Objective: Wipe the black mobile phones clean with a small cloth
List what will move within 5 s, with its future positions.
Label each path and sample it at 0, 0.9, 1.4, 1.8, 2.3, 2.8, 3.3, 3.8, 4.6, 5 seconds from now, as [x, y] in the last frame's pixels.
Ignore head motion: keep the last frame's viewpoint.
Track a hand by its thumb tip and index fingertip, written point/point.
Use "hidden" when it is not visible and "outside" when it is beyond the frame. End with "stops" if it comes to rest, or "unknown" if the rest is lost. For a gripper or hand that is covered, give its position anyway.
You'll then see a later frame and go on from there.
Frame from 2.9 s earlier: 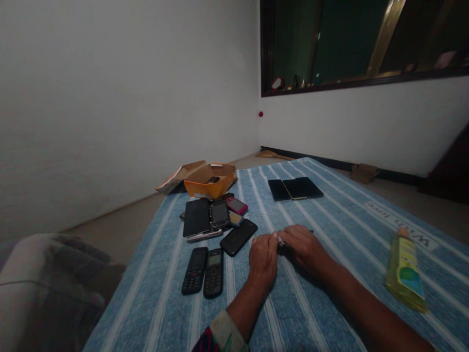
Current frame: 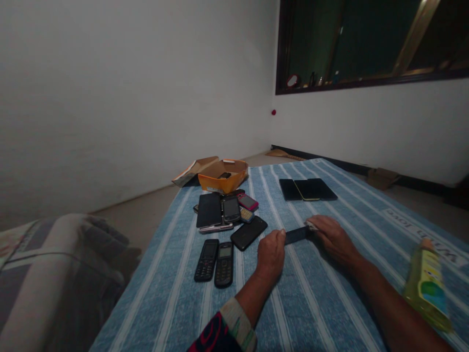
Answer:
small white cloth: [311, 227] [302, 228] [313, 222] [316, 224] [290, 233] [314, 222] [287, 234] [307, 224] [313, 221] [301, 224]
right hand: [312, 229]/[304, 225] [307, 233]/[296, 224] [313, 223]/[305, 219] [317, 225]/[309, 219] [296, 238]/[287, 230] [314, 223]/[306, 218] [294, 238]/[285, 231] [310, 226]/[301, 219] [312, 222]/[304, 217] [307, 227]/[297, 219]

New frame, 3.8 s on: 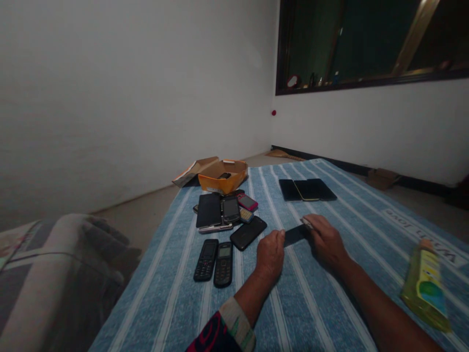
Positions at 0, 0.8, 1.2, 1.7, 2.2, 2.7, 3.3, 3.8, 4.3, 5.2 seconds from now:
black smartphone: [296, 235] [295, 232] [293, 234] [292, 235] [294, 234] [291, 238] [295, 234] [296, 237] [291, 246] [292, 250]
small white cloth: [306, 224] [313, 222] [300, 224] [294, 227] [304, 223] [292, 229] [313, 224] [313, 224] [288, 232] [297, 229]
right hand: [309, 226]/[300, 219] [312, 222]/[304, 217] [306, 228]/[296, 219] [299, 231]/[291, 226] [307, 226]/[298, 219] [296, 232]/[287, 227] [310, 222]/[302, 216] [311, 222]/[303, 219] [296, 236]/[284, 230] [303, 233]/[291, 227]

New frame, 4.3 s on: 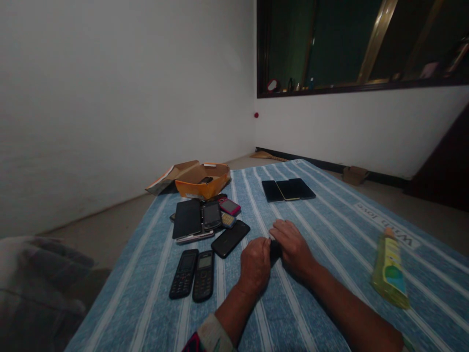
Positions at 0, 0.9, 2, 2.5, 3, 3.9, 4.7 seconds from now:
black smartphone: [275, 249] [277, 253] [272, 266] [271, 267] [273, 261] stops
small white cloth: [272, 236] [281, 231] hidden hidden [272, 243] [273, 245] [277, 242]
left hand: [266, 240]/[271, 251] [261, 241]/[263, 251] [273, 276]/[267, 247] [268, 273]/[262, 248] stops
right hand: [279, 239]/[268, 234] [286, 235]/[275, 230] [270, 252]/[262, 254] [270, 255]/[262, 256] [279, 249]/[269, 249] [279, 248]/[270, 251] [280, 245]/[274, 248]

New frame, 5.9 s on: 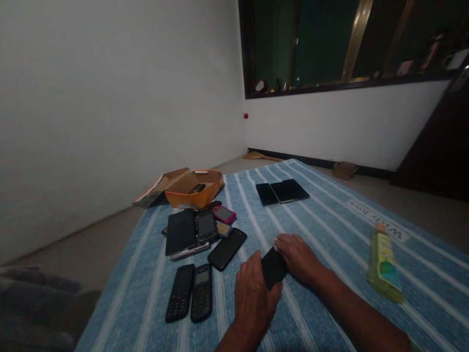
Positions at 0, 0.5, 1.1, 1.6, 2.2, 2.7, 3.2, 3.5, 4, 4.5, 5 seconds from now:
black smartphone: [273, 266] [269, 276] [271, 277] [272, 275] [275, 274] [270, 278] [268, 273] [274, 270] [276, 267] [274, 263] [270, 268]
small white cloth: [276, 244] hidden hidden hidden hidden hidden [265, 261] [269, 258] [276, 254] [278, 253] [267, 260]
left hand: [269, 281]/[260, 253] [272, 279]/[263, 253] [272, 283]/[264, 254] [271, 288]/[262, 258] [275, 292]/[260, 261] [270, 284]/[262, 264] [267, 287]/[266, 262] [269, 286]/[267, 259] [267, 286]/[263, 255] [268, 281]/[262, 254] [260, 265]/[268, 267]
right hand: [280, 248]/[276, 253] [266, 267]/[261, 269] [269, 265]/[261, 269] [273, 264]/[263, 265] [280, 259]/[269, 256] [271, 269]/[258, 267] [271, 268]/[258, 261] [275, 259]/[264, 259] [280, 256]/[272, 258] [280, 254]/[275, 258] [273, 262]/[264, 267]

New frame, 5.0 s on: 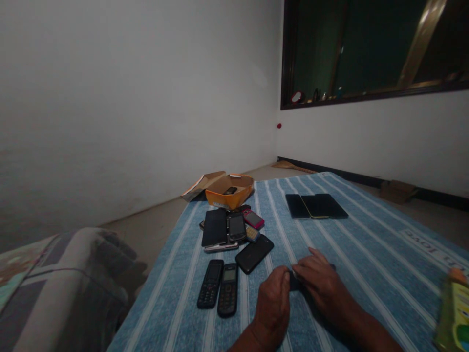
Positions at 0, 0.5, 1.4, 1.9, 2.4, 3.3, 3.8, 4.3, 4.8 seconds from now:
black smartphone: [297, 281] [297, 281] [308, 277] [305, 278] [300, 284] [298, 282] [300, 280] [297, 285] [300, 281]
small white cloth: [295, 272] [294, 272] [329, 264] [316, 264] [310, 267] [298, 272] [302, 269] [293, 272] [302, 272]
right hand: [301, 276]/[290, 278] [301, 275]/[292, 277] [328, 263]/[321, 267] [319, 266]/[314, 276] [297, 279]/[291, 284] [303, 276]/[295, 279] [310, 269]/[301, 267] [301, 278]/[292, 275] [308, 275]/[299, 274]

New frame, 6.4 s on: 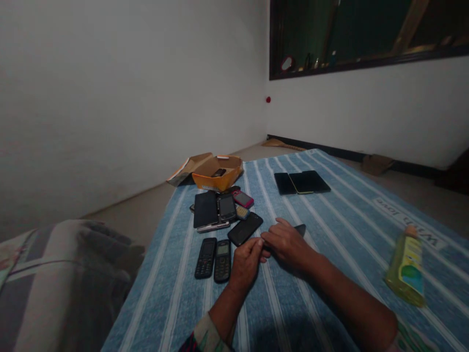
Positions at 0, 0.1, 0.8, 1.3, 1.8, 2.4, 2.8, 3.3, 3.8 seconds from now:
black smartphone: [279, 241] [280, 236] [280, 240] [283, 237] [281, 238] [284, 237] [288, 236] [289, 236] [282, 239]
small white cloth: [263, 242] [262, 239] [270, 239] [289, 230] [282, 234] [290, 230] [304, 225] [312, 220] hidden
left hand: [263, 240]/[268, 245] [262, 238]/[267, 244] [271, 240]/[272, 244] stops
right hand: [265, 241]/[265, 245] [264, 240]/[265, 244] [270, 242]/[271, 240] [290, 236]/[287, 232] [283, 238]/[281, 236] [291, 235]/[286, 231] [306, 230]/[298, 226] [318, 218]/[312, 222] [288, 234]/[285, 235]

